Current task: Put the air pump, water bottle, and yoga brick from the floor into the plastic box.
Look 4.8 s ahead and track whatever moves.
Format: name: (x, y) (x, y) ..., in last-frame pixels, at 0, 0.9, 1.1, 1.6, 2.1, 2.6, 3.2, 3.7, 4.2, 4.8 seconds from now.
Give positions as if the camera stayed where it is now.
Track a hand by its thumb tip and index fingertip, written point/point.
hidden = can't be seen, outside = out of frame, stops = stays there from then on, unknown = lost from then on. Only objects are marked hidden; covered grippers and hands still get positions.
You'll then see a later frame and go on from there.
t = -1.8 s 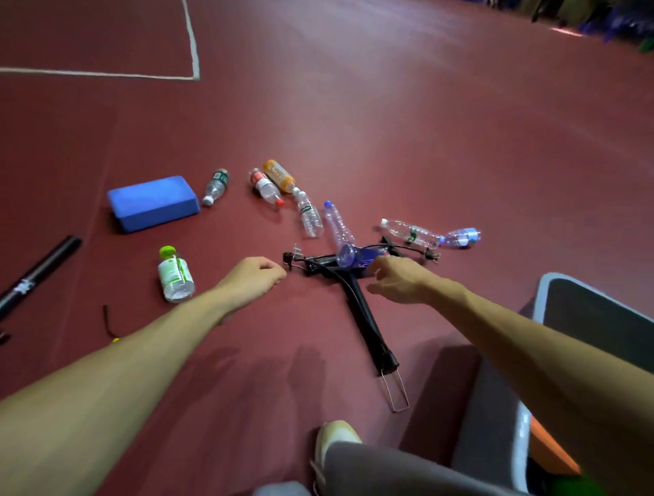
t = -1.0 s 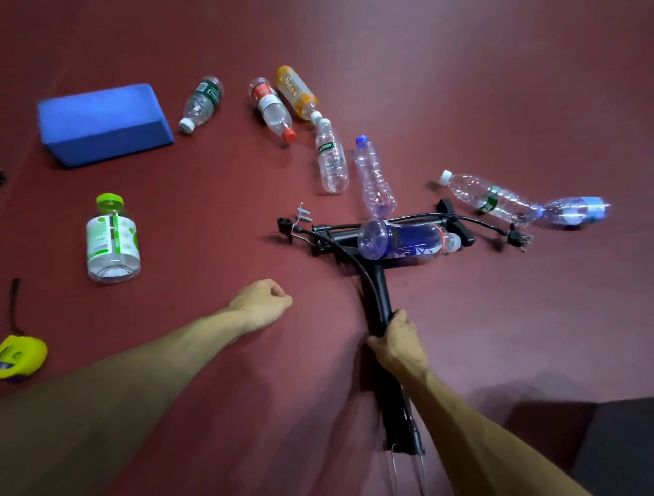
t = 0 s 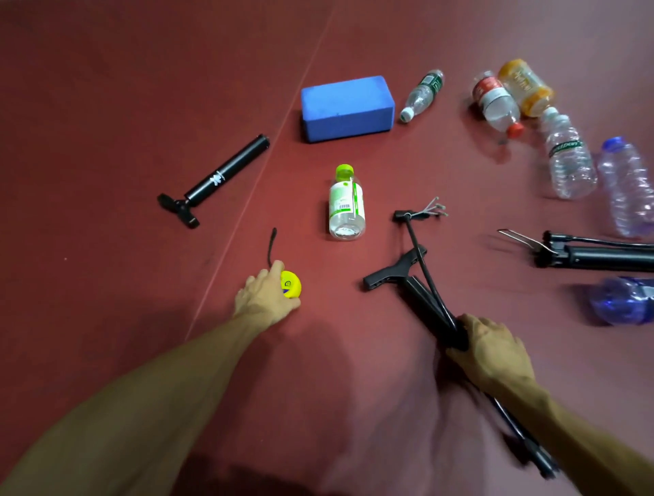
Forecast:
yellow tape measure: (287, 284) outside hidden hidden outside stops
black air pump with hose and wire foot: (608, 257) (608, 257) (608, 257) (608, 257) (608, 257) (608, 257) (608, 257) (634, 263) (623, 285) outside
sports drink bottle with dark blue label: (628, 302) (628, 302) (628, 302) (628, 302) (628, 302) (628, 302) (628, 302) outside outside hidden
left hand: (297, 299)/(281, 273) outside unknown

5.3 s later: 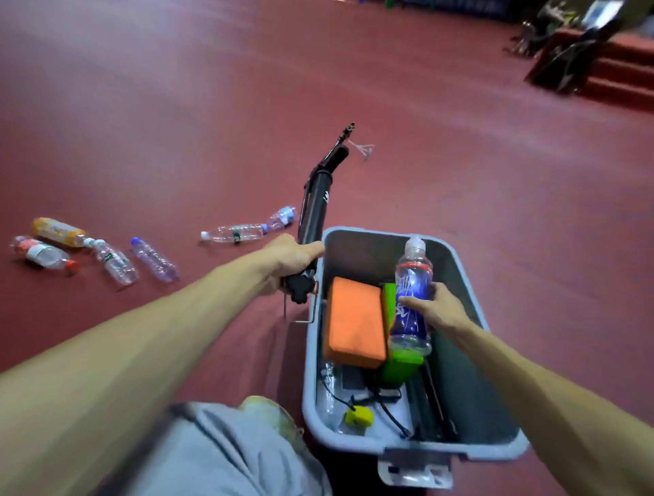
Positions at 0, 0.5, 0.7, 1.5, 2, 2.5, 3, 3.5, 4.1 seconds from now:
black air pump with hose and wire foot: (312, 220) (339, 304) (343, 305) (427, 356) stops
sports drink bottle with dark blue label: (412, 299) (399, 397) (384, 408) stops
clear bottle with white cap and narrow green label: (114, 263) (114, 263) (114, 263) (114, 263) (114, 263) (114, 263) (114, 263) (119, 248) outside
purple-tinted bottle with blue cap: (154, 260) (154, 260) (154, 260) (154, 260) (154, 260) (154, 260) (154, 260) (171, 265) (185, 137)
left hand: (324, 254)/(318, 263) (354, 333)/(340, 347) (358, 332)/(345, 349) (346, 298)/(348, 293) (158, 265)/(168, 263) (15, 291)/(21, 290) (85, 250)/(83, 260) (130, 244)/(128, 255) (7, 7)/outside
right hand: (398, 301)/(412, 297) (409, 412)/(405, 371) (389, 335)/(387, 343) (446, 361)/(440, 351) (243, 276)/(242, 267) (119, 261)/(128, 256) (138, 250)/(156, 245) (155, 257)/(177, 255) (118, 77)/(170, 93)

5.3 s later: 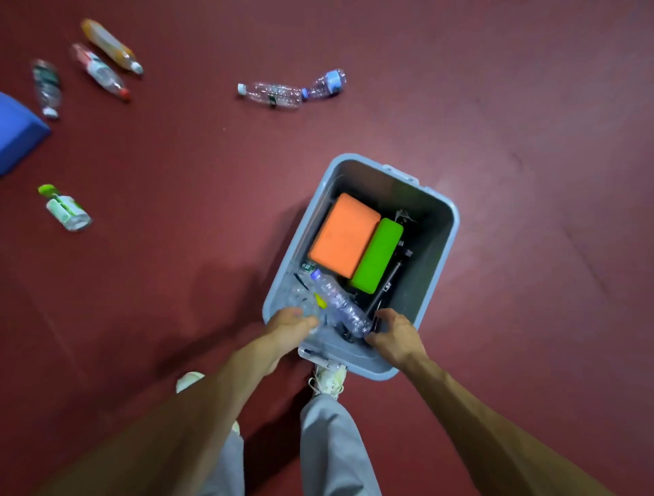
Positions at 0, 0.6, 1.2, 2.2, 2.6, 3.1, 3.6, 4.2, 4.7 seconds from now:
clear bottle with white cap and narrow green label: (305, 297) (319, 314) stops
clear bottle with white cap and narrow green label: (271, 95) (271, 95) (271, 95) (271, 95) (271, 96) (284, 29) outside (351, 248) (315, 263)
small bottle with light blue label: (326, 86) (326, 86) (326, 86) (326, 86) (326, 85) (334, 38) (393, 51) (344, 329) (316, 298)
right hand: (369, 337)/(375, 315) outside outside outside/(324, 7) (321, 68)/(335, 97) (324, 29)/(344, 38) (387, 29)/(409, 62) (351, 320)/(353, 342) (327, 305)/(332, 318)

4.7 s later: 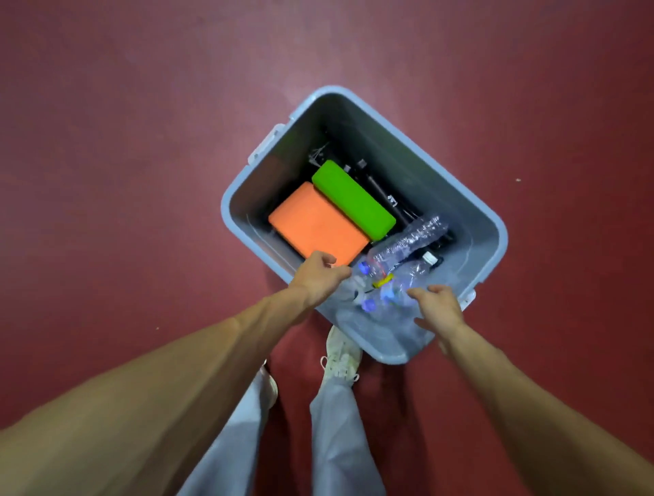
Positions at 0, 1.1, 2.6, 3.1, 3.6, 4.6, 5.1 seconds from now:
small black hand pump with white logo: hidden outside outside outside outside (274, 277) (357, 206)
wide bottle with lime green cap: outside outside outside outside outside (470, 266) (427, 264)
left hand: (350, 268)/(335, 263) outside outside outside outside (309, 345)/(284, 323) (384, 214)/(366, 223)
right hand: (402, 289)/(418, 285) outside outside outside outside (463, 288)/(485, 268) (421, 247)/(437, 244)

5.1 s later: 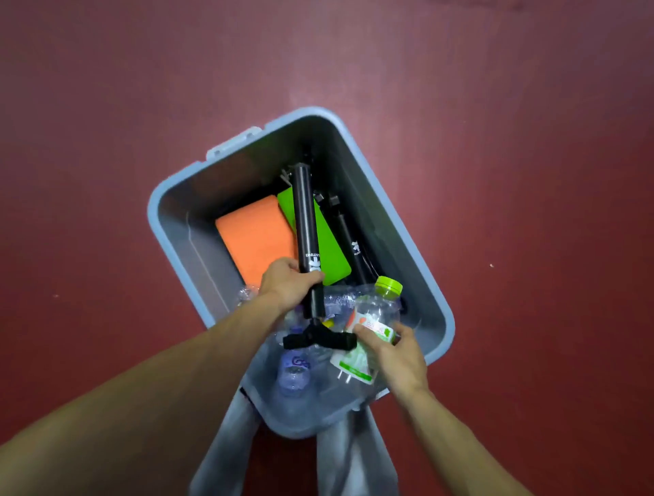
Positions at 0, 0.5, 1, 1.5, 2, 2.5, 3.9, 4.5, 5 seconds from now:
small black hand pump with white logo: (308, 251) (340, 233) stops
wide bottle with lime green cap: (368, 333) (337, 340) stops
left hand: (330, 275)/(309, 274) (346, 264)/(342, 267) (207, 361)/(220, 357) outside outside outside outside unknown
right hand: (358, 328)/(379, 325) (370, 336)/(379, 359) (305, 364)/(297, 373) outside outside outside outside unknown

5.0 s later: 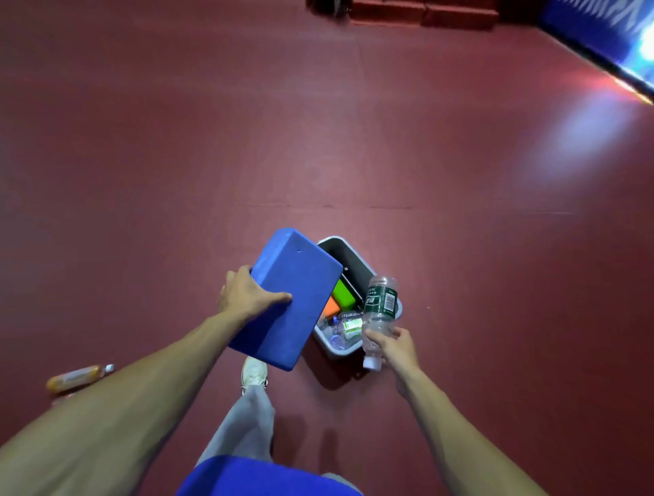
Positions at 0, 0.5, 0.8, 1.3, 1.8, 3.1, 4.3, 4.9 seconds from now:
blue yoga brick: (287, 298) (303, 235) (325, 251) (329, 281) (327, 281) hidden hidden hidden
small bottle with wide dark green label: (378, 319) (358, 248) (359, 262) (361, 298) (348, 298) hidden hidden hidden
bottle with red label and red cap: (84, 397) (84, 397) (84, 397) (84, 397) (84, 397) (84, 397) (82, 393) outside
orange drink bottle with white cap: (78, 379) (78, 379) (78, 379) (78, 379) (78, 379) (78, 379) (77, 375) outside
left hand: (293, 295)/(261, 279) (305, 226)/(284, 217) (326, 243)/(312, 235) (331, 271)/(313, 286) (321, 277)/(314, 279) (44, 390)/(43, 396) (77, 384)/(74, 402) outside
right hand: (362, 333)/(381, 330) (344, 249)/(356, 259) (348, 266)/(356, 269) (352, 305)/(361, 307) (337, 302)/(346, 310) (109, 361)/(117, 356) (82, 380)/(83, 371) outside

